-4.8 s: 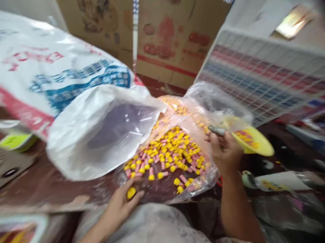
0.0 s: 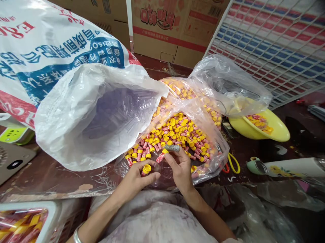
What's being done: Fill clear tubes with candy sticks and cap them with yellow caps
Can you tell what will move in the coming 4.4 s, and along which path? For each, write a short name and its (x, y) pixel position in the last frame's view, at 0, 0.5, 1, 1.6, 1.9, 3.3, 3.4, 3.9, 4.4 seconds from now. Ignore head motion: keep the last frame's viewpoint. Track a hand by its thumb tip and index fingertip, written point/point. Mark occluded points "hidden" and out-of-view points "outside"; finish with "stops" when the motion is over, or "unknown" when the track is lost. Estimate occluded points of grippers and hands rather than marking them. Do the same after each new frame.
yellow cap with candy stick: (147, 169) (142, 165) (128, 129) (114, 145) (125, 156) hidden hidden hidden hidden
yellow cap with candy stick: (162, 155) (151, 159) (130, 126) (125, 141) (133, 151) hidden hidden hidden hidden
clear plastic tube: hidden hidden hidden (133, 141) (140, 147) hidden hidden hidden hidden
yellow cap with candy stick: hidden hidden hidden hidden hidden hidden hidden (161, 147) (146, 152)
left hand: (162, 172)/(158, 171) (155, 164)/(154, 169) (127, 132)/(130, 131) (133, 143)/(132, 148) (143, 151)/(144, 154) (91, 164)/(91, 158) (106, 151)/(108, 148) (135, 140)/(137, 136) (153, 159)/(151, 164)
right hand: (166, 155)/(166, 151) (141, 183)/(151, 158) (159, 150)/(159, 153) (157, 156)/(160, 162) (153, 161)/(154, 161) (159, 144)/(156, 143) (159, 145)/(157, 147) (168, 145)/(168, 151) (142, 171)/(147, 154)

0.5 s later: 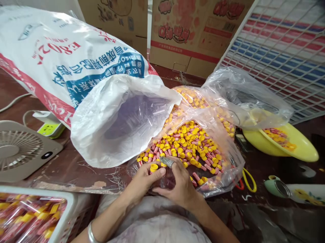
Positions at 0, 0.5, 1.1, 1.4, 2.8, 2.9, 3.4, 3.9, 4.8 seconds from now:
yellow cap with candy stick: (154, 168) (141, 133) (131, 146) (140, 158) hidden hidden hidden hidden hidden
yellow cap with candy stick: (164, 164) (143, 130) (140, 144) (147, 154) hidden hidden hidden hidden hidden
clear plastic tube: hidden hidden (147, 144) (153, 151) hidden hidden hidden hidden hidden
yellow cap with candy stick: hidden hidden hidden hidden hidden hidden (173, 153) (159, 156) (133, 139)
left hand: (168, 169)/(165, 174) (140, 135)/(143, 134) (148, 146)/(146, 151) (157, 154)/(157, 158) (109, 162)/(108, 156) (122, 151)/(123, 148) (148, 144)/(149, 140) (166, 164)/(163, 168) (137, 140)/(138, 137)
right hand: (152, 186)/(163, 163) (169, 155)/(169, 158) (169, 162)/(172, 168) (165, 166)/(167, 166) (169, 149)/(166, 148) (169, 151)/(167, 152) (180, 151)/(180, 157) (155, 174)/(160, 158) (165, 160)/(164, 159)

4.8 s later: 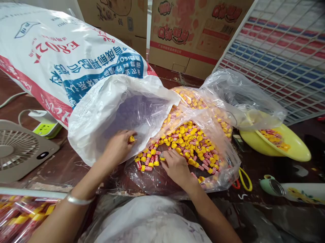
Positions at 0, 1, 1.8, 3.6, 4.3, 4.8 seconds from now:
yellow cap with candy stick: (132, 139) (145, 147) (133, 138) hidden hidden hidden
left hand: (136, 140)/(137, 137) (154, 152)/(153, 151) (140, 141)/(139, 134) unknown
right hand: (163, 160)/(162, 159) (153, 170)/(164, 149) (166, 157)/(165, 155) (170, 128)/(167, 131) (170, 127)/(169, 131) (164, 118)/(171, 123)

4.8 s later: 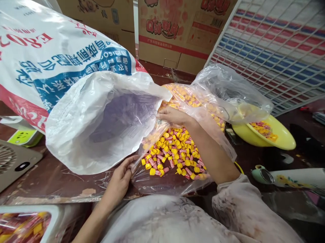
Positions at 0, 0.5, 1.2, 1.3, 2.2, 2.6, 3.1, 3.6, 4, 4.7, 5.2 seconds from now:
yellow cap with candy stick: hidden hidden hidden hidden hidden hidden hidden hidden (175, 157) (153, 171) (135, 132)
plastic bag of yellow-capped candy sticks: (183, 135) (184, 140) stops
left hand: (135, 167)/(139, 156) (128, 169)/(131, 162) (132, 172)/(136, 163) (134, 169)/(135, 161) (129, 172)/(135, 163) (133, 169)/(132, 160) (137, 173)/(138, 164) (119, 130)/(123, 131) (130, 148)/(131, 144) (163, 182)/(156, 181) (135, 133)/(132, 135)
right hand: (156, 117)/(164, 121) (161, 118)/(161, 115) (170, 155)/(169, 158) (153, 159)/(156, 160) (234, 90)/(232, 86) (191, 157)/(194, 158) (183, 175)/(185, 170) (181, 159)/(185, 163) (179, 161)/(182, 160) (144, 193)/(148, 167) (175, 179)/(176, 176)

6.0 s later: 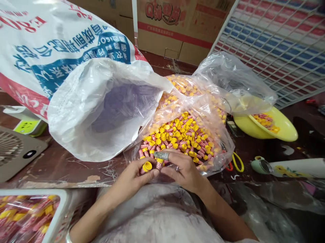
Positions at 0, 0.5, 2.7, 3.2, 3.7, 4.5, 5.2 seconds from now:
yellow cap with candy stick: (147, 167) (139, 141) hidden hidden hidden hidden hidden
yellow cap with candy stick: (159, 162) (148, 138) hidden hidden hidden hidden hidden
yellow cap with candy stick: hidden hidden hidden hidden (169, 153) (150, 152) (124, 134)
left hand: (160, 170)/(159, 170) (152, 142)/(151, 142) unknown
right hand: (160, 171)/(161, 163) (158, 170)/(167, 143) (165, 158)/(167, 150) (176, 155)/(173, 154) (172, 153)/(174, 155) (141, 171)/(147, 149) (167, 155)/(167, 157)

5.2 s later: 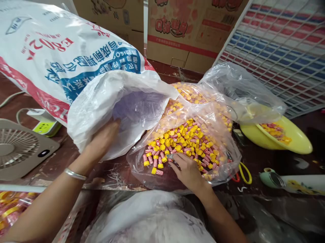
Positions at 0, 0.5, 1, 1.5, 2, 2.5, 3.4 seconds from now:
yellow cap with candy stick: (130, 137) (120, 129) (128, 135) (143, 166) (133, 125) (134, 131) (134, 171)
yellow cap with candy stick: hidden hidden (171, 156) (157, 157) (141, 120) (141, 126) (141, 160)
yellow cap with candy stick: hidden hidden hidden hidden hidden (162, 164) (154, 163)
left hand: (115, 126)/(121, 129) (117, 130)/(124, 129) (134, 136)/(133, 134) (158, 169)/(159, 167) (146, 131)/(143, 132) (141, 133)/(139, 134) (153, 173)/(155, 167)
right hand: (171, 160)/(170, 162) (174, 156)/(172, 159) (174, 156)/(175, 152) (152, 174)/(156, 155) (169, 156)/(174, 145) (162, 167)/(162, 164) (148, 182)/(155, 158)

